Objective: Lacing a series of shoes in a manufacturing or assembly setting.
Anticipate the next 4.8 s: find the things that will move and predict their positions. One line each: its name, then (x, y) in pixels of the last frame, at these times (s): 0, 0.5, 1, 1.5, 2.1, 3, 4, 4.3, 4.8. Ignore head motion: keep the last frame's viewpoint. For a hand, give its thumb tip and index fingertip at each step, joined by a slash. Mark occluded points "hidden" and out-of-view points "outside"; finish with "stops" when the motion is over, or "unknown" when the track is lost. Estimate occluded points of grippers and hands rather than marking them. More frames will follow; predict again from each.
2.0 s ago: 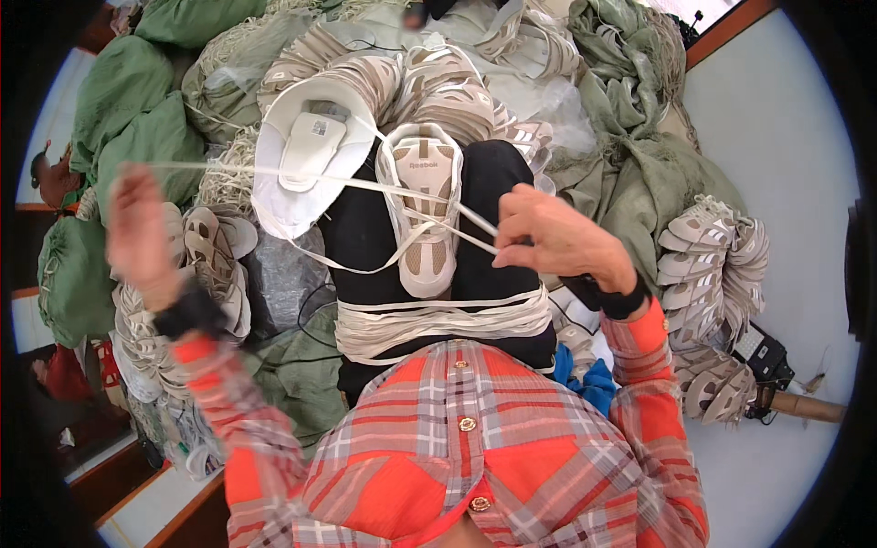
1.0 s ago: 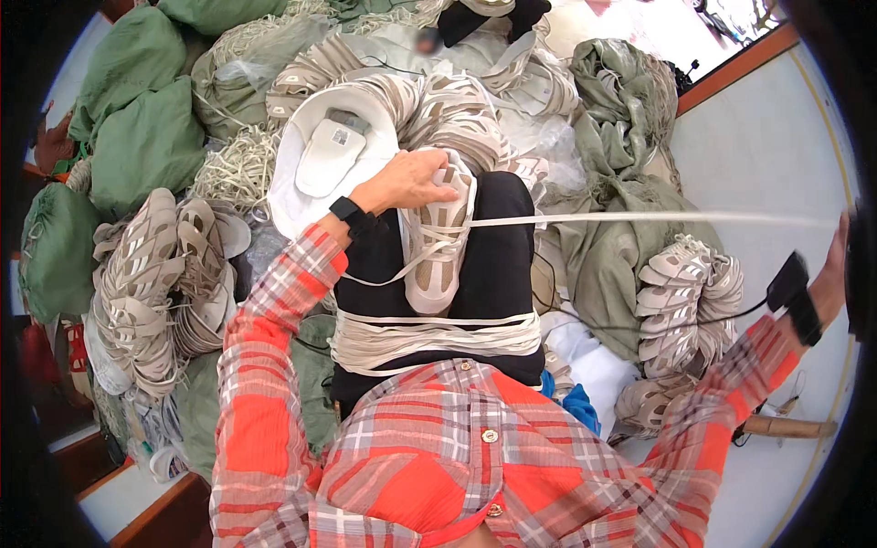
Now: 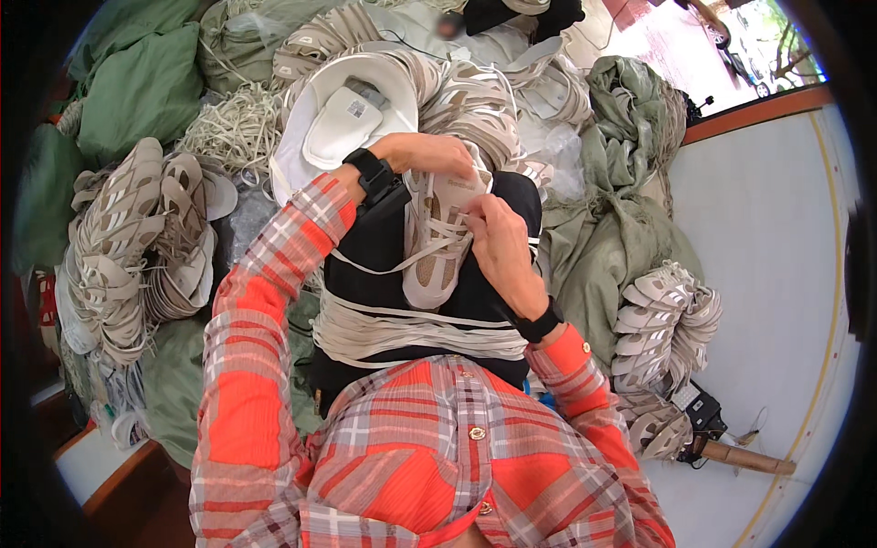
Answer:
flat cream shoelace: (452, 232) (491, 224) (464, 226) (458, 221) (367, 202) (433, 220) (293, 246) (371, 308) (425, 230)
left hand: (468, 181)/(466, 186) (448, 153)/(446, 153) (433, 220)/(429, 218) (418, 215)/(413, 219) (197, 190)/(196, 191) (430, 209)/(418, 204) (113, 247)/(113, 244) (291, 165)/(298, 152) (412, 209)/(406, 207)
right hand: (471, 220)/(471, 211) (421, 237)/(419, 226) (500, 229)/(497, 218) (509, 266)/(516, 256) (482, 196)/(483, 179) (468, 184)/(471, 170) (397, 257)/(406, 257) (358, 375)/(337, 367) (446, 203)/(438, 206)

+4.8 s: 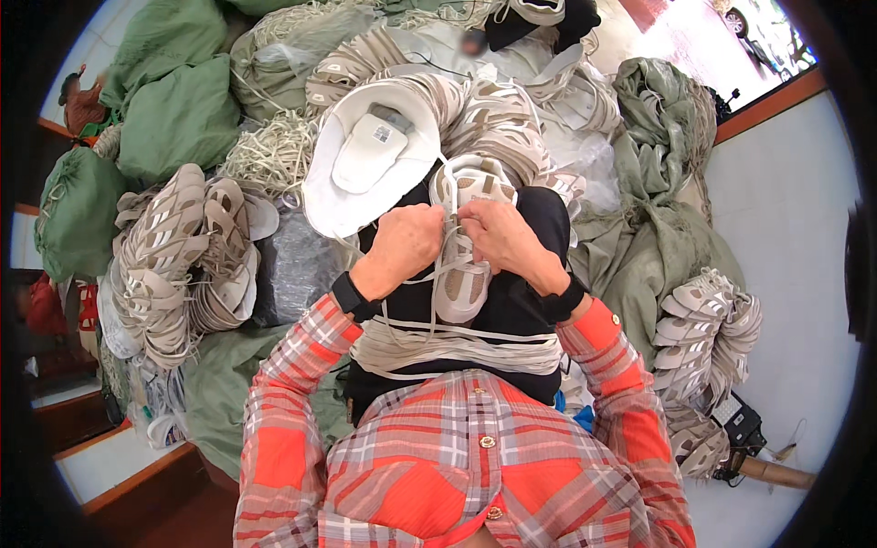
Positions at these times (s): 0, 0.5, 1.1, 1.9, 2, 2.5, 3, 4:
beige and white sneaker upper: (463, 244) (463, 243) (470, 236) (485, 241) (490, 241) (477, 240) (484, 243) (476, 252)
flat cream shoelace: (452, 247) (452, 242) (446, 220) (517, 226) (519, 224) (487, 234) (506, 248) (497, 238)
left hand: (439, 227)/(434, 225) (441, 220)/(433, 220) (386, 248)/(398, 254) (472, 225)/(483, 207) (479, 227)/(489, 214) (436, 219)/(449, 213) (495, 227)/(490, 221) (489, 215)/(491, 208)
right hand: (470, 220)/(464, 223) (473, 217)/(458, 224) (527, 184)/(525, 190) (647, 222)/(642, 215) (574, 216)/(570, 206) (523, 219)/(521, 218) (527, 229)/(532, 219) (502, 243)/(511, 243)

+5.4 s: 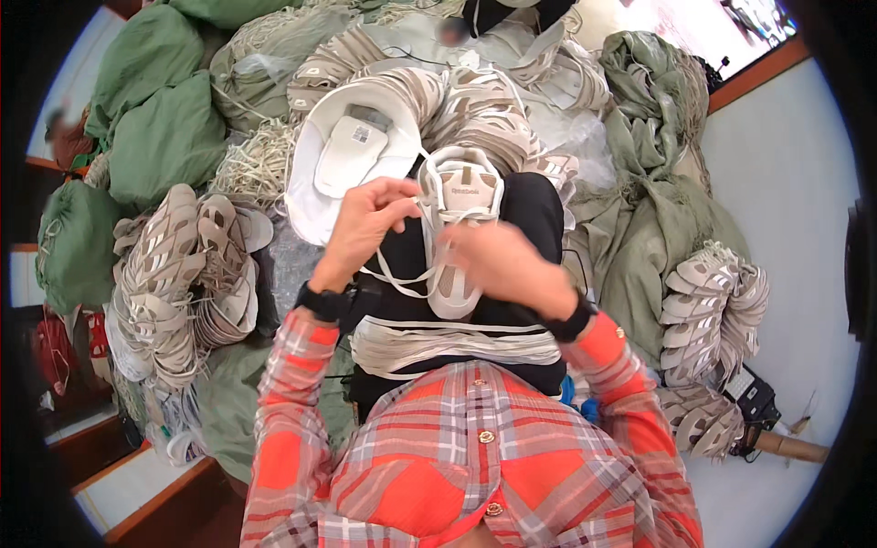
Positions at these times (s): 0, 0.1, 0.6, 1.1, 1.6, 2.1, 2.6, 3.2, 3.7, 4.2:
flat cream shoelace: (432, 240) (440, 228) (439, 223) (442, 225) (439, 218) (450, 233) (450, 242) (433, 242) (296, 269) (318, 380)
left hand: (411, 200)/(417, 192) (419, 203)/(421, 199) (423, 200)/(415, 201) (428, 201)/(419, 216) (350, 215)/(350, 219) (407, 221)/(396, 204) (425, 245)/(416, 242) (367, 240)/(362, 241) (170, 337)/(170, 345) (131, 301)/(139, 299)
right hand: (449, 260)/(449, 249) (478, 206)/(479, 194) (460, 198)/(458, 194) (453, 194)/(452, 191) (516, 154)/(514, 156) (549, 156)/(542, 151) (523, 233)/(518, 227) (483, 237)/(484, 230) (446, 214)/(453, 227) (387, 391)/(391, 380)

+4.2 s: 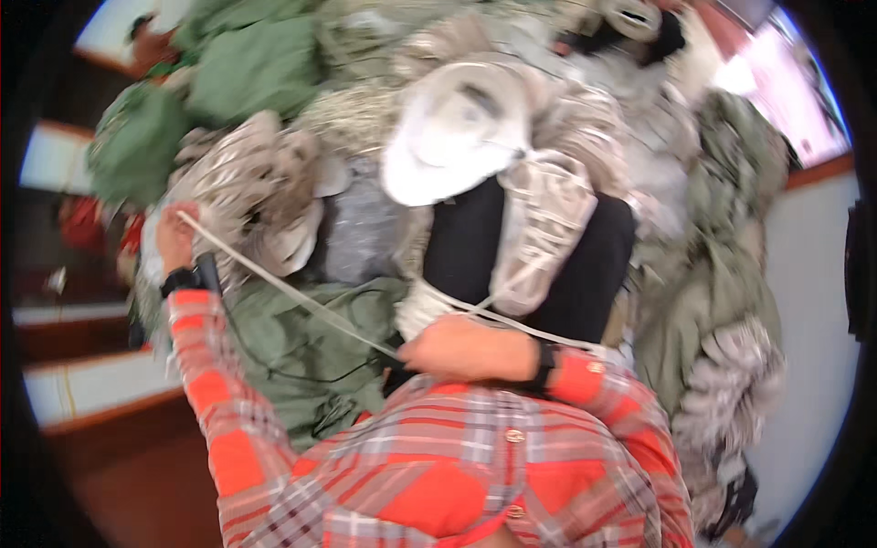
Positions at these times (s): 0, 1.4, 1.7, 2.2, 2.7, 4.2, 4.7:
flat cream shoelace: (356, 333) (519, 256) (525, 242) (557, 237) (578, 251) (559, 240) (552, 243)
left hand: (184, 201)/(194, 202) (514, 233)/(509, 235) (518, 239)/(514, 236) (538, 256)/(528, 245) (490, 248)/(487, 259) (532, 253)/(552, 232) (542, 225)/(538, 210)
right hand: (428, 363)/(436, 354) (540, 239)/(528, 242) (535, 242)/(538, 240) (614, 192)/(605, 185) (785, 335)/(785, 327) (573, 258)/(575, 258) (569, 262)/(571, 261)

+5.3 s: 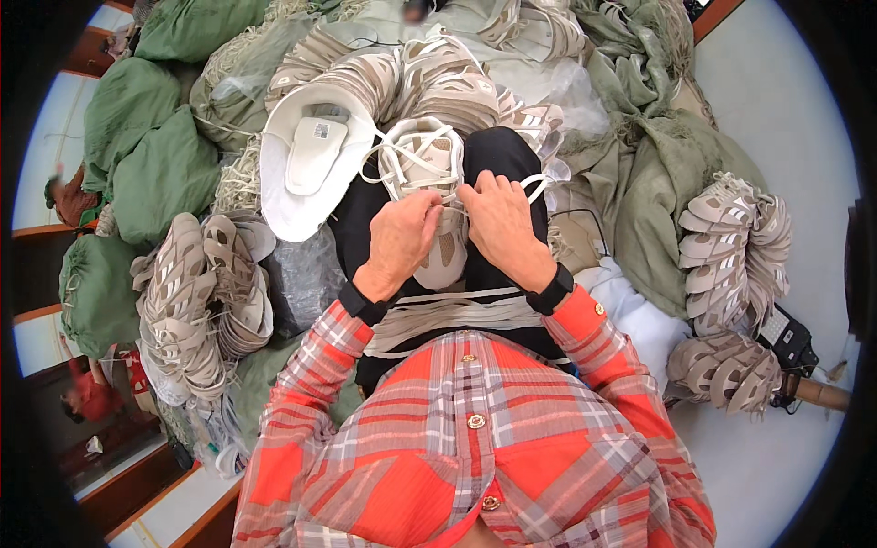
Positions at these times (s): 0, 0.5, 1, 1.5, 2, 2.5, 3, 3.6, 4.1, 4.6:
flat cream shoelace: (452, 203) (451, 203) (448, 206) (455, 199) (437, 199) (307, 218) (408, 214) (409, 210) (414, 210) (424, 202)
left hand: (440, 209)/(436, 203) (431, 213)/(434, 197) (425, 211)/(445, 191) (440, 194)/(439, 190) (262, 208)/(260, 197) (72, 256)/(71, 233) (392, 207)/(395, 198) (400, 200)/(399, 201) (405, 204)/(400, 202) (410, 199)/(410, 199)
right hand: (473, 211)/(472, 199) (474, 215)/(473, 202) (467, 212)/(468, 201) (467, 208)/(470, 201) (505, 274)/(515, 262) (402, 217)/(405, 210) (423, 211)/(425, 198) (432, 215)/(415, 192) (437, 185)/(441, 177) (427, 141)/(414, 137)

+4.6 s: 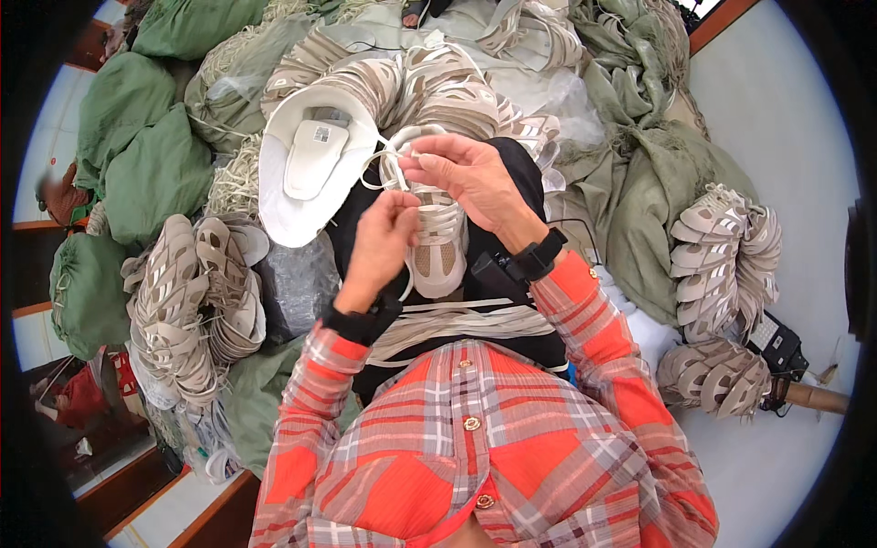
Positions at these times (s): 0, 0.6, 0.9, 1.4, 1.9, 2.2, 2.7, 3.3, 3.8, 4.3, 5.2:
beige and white sneaker upper: (434, 216) (424, 212) (420, 213) (431, 220) (431, 220) (428, 213) (431, 210) (434, 211) (427, 214) (431, 198) (431, 198)
flat cream shoelace: (426, 212) (449, 190) (537, 192) (628, 192) (292, 215) (424, 207) (429, 205) (438, 200) (434, 195) (447, 198) (474, 283)
left hand: (411, 209)/(411, 208) (363, 253)/(369, 256) (414, 225)/(417, 189) (498, 213)/(488, 207) (40, 254)/(48, 226) (382, 209)/(389, 209) (421, 203)/(414, 203) (426, 196)/(427, 179) (428, 196)/(422, 174) (417, 277)/(411, 273) (478, 235)/(474, 221)
right hand: (433, 152)/(420, 147) (660, 137)/(659, 136) (786, 194)/(782, 196) (831, 196)/(827, 191) (628, 94)/(618, 92) (456, 188)/(458, 182) (442, 196)/(451, 190) (461, 201)/(462, 194) (444, 197)/(453, 186) (551, 202)/(551, 192) (556, 194)/(561, 184)

